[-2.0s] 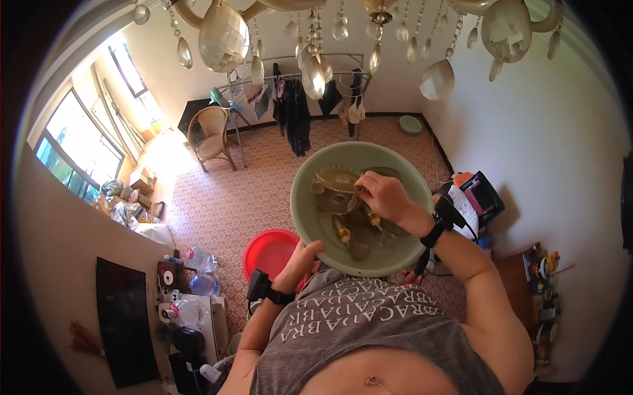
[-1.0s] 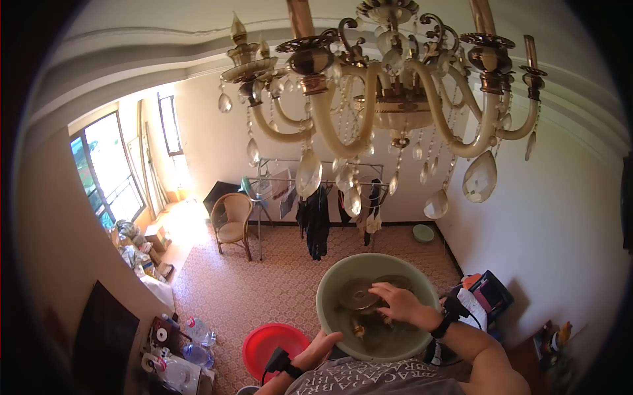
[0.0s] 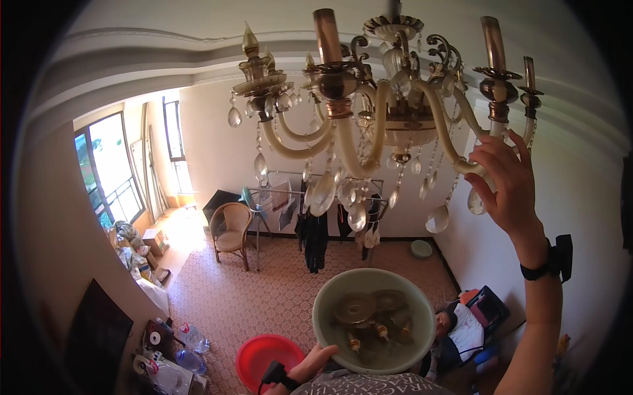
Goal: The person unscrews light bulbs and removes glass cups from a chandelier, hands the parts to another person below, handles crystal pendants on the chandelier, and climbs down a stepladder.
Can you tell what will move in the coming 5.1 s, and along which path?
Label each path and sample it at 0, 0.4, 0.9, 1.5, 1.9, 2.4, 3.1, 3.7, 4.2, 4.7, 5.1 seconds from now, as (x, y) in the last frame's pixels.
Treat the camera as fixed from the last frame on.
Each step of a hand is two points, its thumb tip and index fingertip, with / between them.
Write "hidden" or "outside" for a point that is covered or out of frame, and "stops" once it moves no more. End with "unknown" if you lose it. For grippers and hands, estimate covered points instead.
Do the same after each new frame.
flame-shaped light bulb: (250, 41) (250, 41) (250, 41) (250, 41) (250, 41) (250, 41) (449, 28) (431, 16) (396, 7) (353, 11) (330, 3)
fluted glass cup: (255, 70) (255, 70) (255, 70) (406, 67) (454, 66) (471, 75) (297, 58) stops
right hand: (471, 175)/(478, 156) (499, 161)/(502, 155) (555, 103)/(539, 85) (407, 56)/(403, 51) (459, 40)/(446, 42) (474, 70)/(467, 66) (445, 12)/(447, 18) (431, 11)/(428, 19) outside/(414, 10) (360, 4)/(352, 15) outside/(329, 12)

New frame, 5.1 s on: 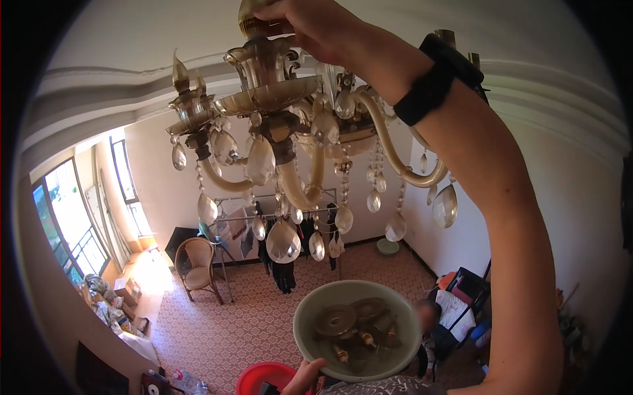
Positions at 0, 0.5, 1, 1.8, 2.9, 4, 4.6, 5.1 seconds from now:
flame-shaped light bulb: (253, 17) (221, 23) (198, 38) (202, 36) hidden (379, 327) stops
glass dish with crystal pendants: (270, 99) (270, 99) (270, 99) (270, 99) (270, 99) (270, 99) (270, 99) (225, 108)
right hand: (246, 9)/(245, 26) (212, 22)/(211, 31) (186, 44)/(188, 47) (183, 37)/(195, 47) unknown

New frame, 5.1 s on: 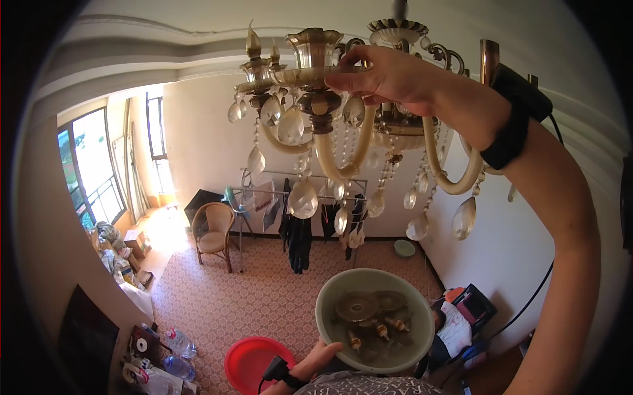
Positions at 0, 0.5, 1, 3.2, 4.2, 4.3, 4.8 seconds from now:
fluted glass cup: (315, 48) (308, 31) (311, 5) hidden (392, 319) (389, 320) (389, 329)
glass dish with crystal pendants: (316, 76) (310, 57) (311, 28) (308, 65) stops
right hand: (326, 85)/(341, 78) (323, 59)/(335, 54) (323, 22)/(339, 30) unknown

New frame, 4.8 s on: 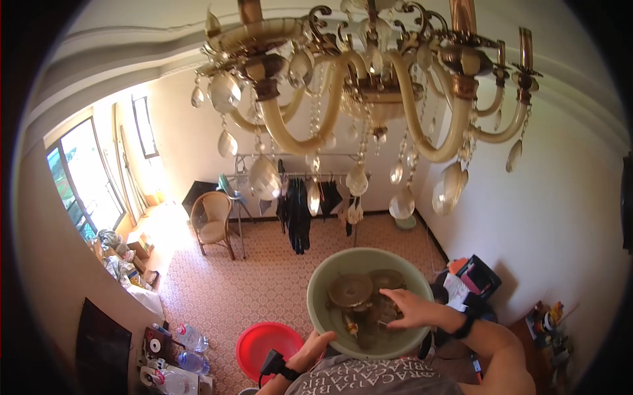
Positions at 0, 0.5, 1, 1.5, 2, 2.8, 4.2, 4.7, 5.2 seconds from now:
green plastic basin: (370, 303) (370, 304) (369, 305) hidden hidden (373, 306) (373, 304) (391, 304) (441, 306)
glass dish with crystal pendants: (256, 38) (256, 38) (258, 31) hidden hidden (386, 264) (495, 298) stops
right hand: (388, 323)/(383, 288) (303, 61)/(292, 6) (276, 29)/(287, 20) unknown

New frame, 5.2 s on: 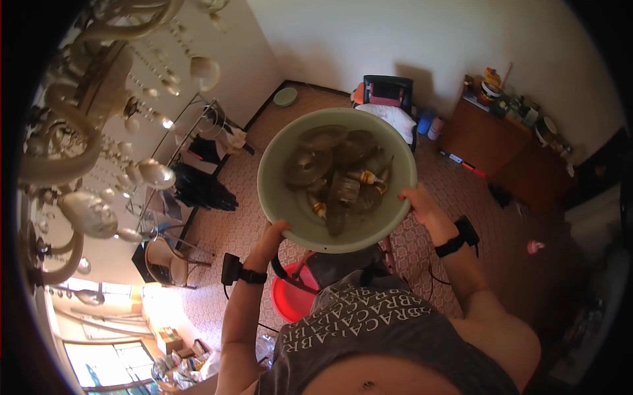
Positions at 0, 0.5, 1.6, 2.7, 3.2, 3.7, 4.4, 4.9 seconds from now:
green plastic basin: (337, 180) (386, 161) (401, 159) (402, 182) (404, 174) (399, 200) stops
crystal chandelier: (84, 109) (84, 109) (84, 109) (84, 109) (84, 109) (84, 109) (97, 95) (102, 93)
left hand: (286, 219)/(292, 214) (338, 184)/(341, 179) (366, 178)/(362, 177) (356, 186)/(355, 178) (334, 185)/(332, 176) (232, 227)/(226, 215) (73, 312)/(62, 296) (70, 307)/(55, 279)
right hand: (400, 190)/(393, 185) (435, 183)/(430, 180) (440, 174)/(438, 176) (434, 188)/(435, 193) (435, 178)/(431, 179) (380, 106)/(369, 99) (130, 16)/(113, 6) outside

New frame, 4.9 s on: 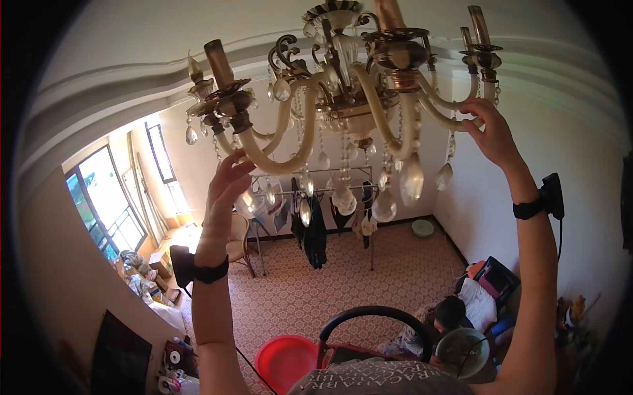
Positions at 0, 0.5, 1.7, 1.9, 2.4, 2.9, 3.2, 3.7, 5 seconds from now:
crystal chandelier: (351, 109) (354, 107) (340, 106) (332, 107) (338, 110) (344, 112) (341, 109) (340, 111) (332, 111)
flame-shaped light bulb: (195, 68) (195, 68) (270, 8) (269, 4) (265, 8) (257, 16) (261, 13) outside outside
left hand: (242, 174)/(244, 148) (343, 195)/(334, 145) (133, 77)/(146, 68) (165, 59)/(167, 65) (166, 76)/(182, 86) (167, 85)/(192, 95) (163, 89)/(189, 97) (169, 109)/(169, 97) (157, 99)/(182, 98)
right hand: (467, 120)/(465, 107) (467, 70)/(474, 61) outside/(280, 6) outside/(275, 12) outside/(263, 10) outside/(263, 6) outside outside outside

